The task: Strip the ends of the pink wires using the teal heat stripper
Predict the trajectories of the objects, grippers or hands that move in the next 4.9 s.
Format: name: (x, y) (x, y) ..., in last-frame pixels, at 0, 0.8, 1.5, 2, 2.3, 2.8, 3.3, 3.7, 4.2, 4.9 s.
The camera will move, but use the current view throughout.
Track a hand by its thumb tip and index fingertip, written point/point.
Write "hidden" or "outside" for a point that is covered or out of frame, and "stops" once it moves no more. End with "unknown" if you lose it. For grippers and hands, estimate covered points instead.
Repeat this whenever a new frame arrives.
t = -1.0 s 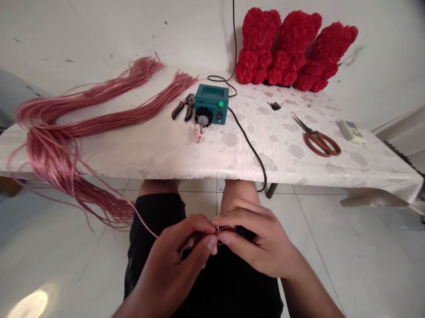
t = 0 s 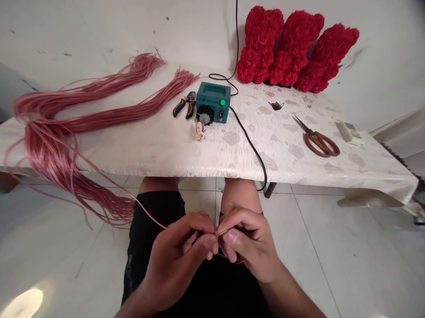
single pink wire: (154, 221) (147, 223) (146, 220) (142, 230) (139, 232) (136, 234) (132, 238) (131, 240) (133, 237) (126, 179)
left hand: (213, 234)/(214, 243) (208, 235)/(222, 221) (211, 240)/(212, 249) (216, 246)/(212, 249) (213, 254)/(203, 266) (210, 244)/(202, 272) (208, 242)/(210, 264) (205, 243)/(188, 274) (205, 234)/(200, 259) (169, 126)/(176, 129)
right hand: (225, 237)/(219, 234) (220, 227)/(217, 233) (220, 229)/(219, 236) (208, 245)/(210, 250) (216, 246)/(216, 254) (216, 240)/(215, 249) (216, 238)/(216, 248) (214, 246)/(199, 237) (217, 226)/(216, 236) (207, 132)/(196, 126)

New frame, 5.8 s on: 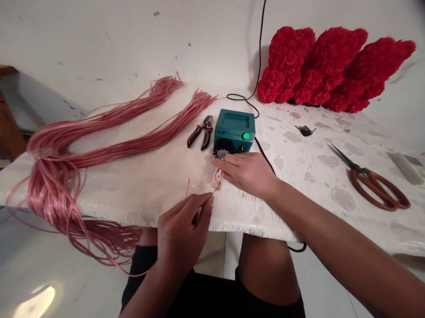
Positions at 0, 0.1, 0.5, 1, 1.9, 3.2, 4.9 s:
single pink wire: (136, 275) (136, 275) (137, 281) (144, 295) (128, 304) outside outside
left hand: (209, 203)/(212, 199) (210, 201)/(213, 198) (212, 196)/(214, 201) (212, 194)/(213, 204) (212, 188)/(207, 201) (209, 273)/(214, 279) outside/(246, 315)
right hand: (223, 167)/(214, 163) (223, 167)/(215, 163) (221, 169)/(214, 164) (217, 170)/(211, 164) (246, 132)/(242, 123) (251, 142)/(248, 130) (204, 290)/(207, 313)

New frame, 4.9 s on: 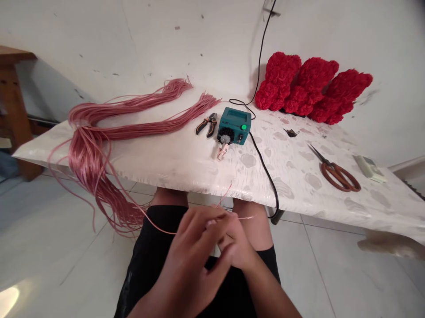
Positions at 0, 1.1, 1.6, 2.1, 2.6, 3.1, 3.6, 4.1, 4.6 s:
single pink wire: (161, 231) (166, 220) (117, 230) (111, 265) (106, 251) hidden hidden hidden hidden
left hand: (224, 235)/(234, 217) (219, 221)/(218, 235) (99, 217)/(111, 223) (122, 246)/(122, 244) (122, 220)/(120, 219) (128, 231)/(120, 236) (161, 135)/(160, 127) (158, 130)/(155, 121) (176, 116)/(171, 111)
right hand: (205, 221)/(205, 240) (224, 209)/(216, 220) (208, 223)/(234, 239) (201, 230)/(220, 245) (192, 236)/(212, 250) (194, 239)/(212, 247) (193, 235)/(210, 249) (193, 235)/(210, 247) (189, 240)/(204, 250)

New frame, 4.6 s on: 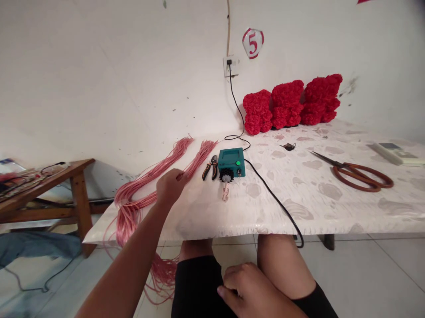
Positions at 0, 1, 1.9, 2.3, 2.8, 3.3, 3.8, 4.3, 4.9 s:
single pink wire: (185, 174) (190, 264) (163, 271) (167, 275) (168, 279) (170, 286) (168, 293) (167, 297) (177, 309)
right hand: (222, 292)/(240, 303) (206, 222)/(203, 246) (223, 251)/(210, 257) (217, 256)/(222, 270) (218, 260)/(228, 276) (216, 276)/(223, 286) (216, 276)/(226, 286) (224, 241)/(233, 257) (237, 282)/(231, 287)

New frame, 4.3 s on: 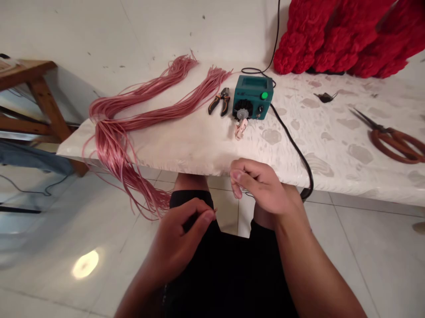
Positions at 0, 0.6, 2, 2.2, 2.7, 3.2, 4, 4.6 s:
single pink wire: (153, 218) (164, 229) (163, 232) (166, 231) (170, 223) (172, 221) (186, 228) (183, 227)
left hand: (209, 210)/(211, 222) (224, 212)/(225, 226) (231, 229)/(231, 243) (229, 230)/(231, 242) (226, 229)/(226, 240) (226, 219)/(229, 228) (236, 221)/(240, 237) (236, 225)/(241, 237)
right hand: (229, 175)/(236, 193) (234, 215)/(227, 218) (243, 231)/(253, 236) (244, 232)/(254, 236) (248, 228)/(250, 236) (240, 222)/(236, 222) (250, 218)/(253, 232) (249, 222)/(260, 234)

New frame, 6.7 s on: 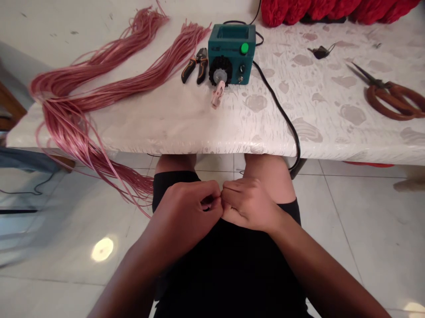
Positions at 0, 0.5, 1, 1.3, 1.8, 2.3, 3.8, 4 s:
left hand: (213, 202)/(216, 212) (211, 198)/(215, 207) (209, 195)/(212, 202) (209, 198)/(212, 202) (209, 199)/(208, 208) (212, 201)/(213, 206) (210, 198)/(214, 202) (207, 198)/(212, 204)
right hand: (223, 199)/(230, 211) (221, 198)/(223, 207) (220, 196)/(223, 205) (222, 198)/(228, 210) (219, 199)/(223, 207) (223, 199)/(228, 211) stops

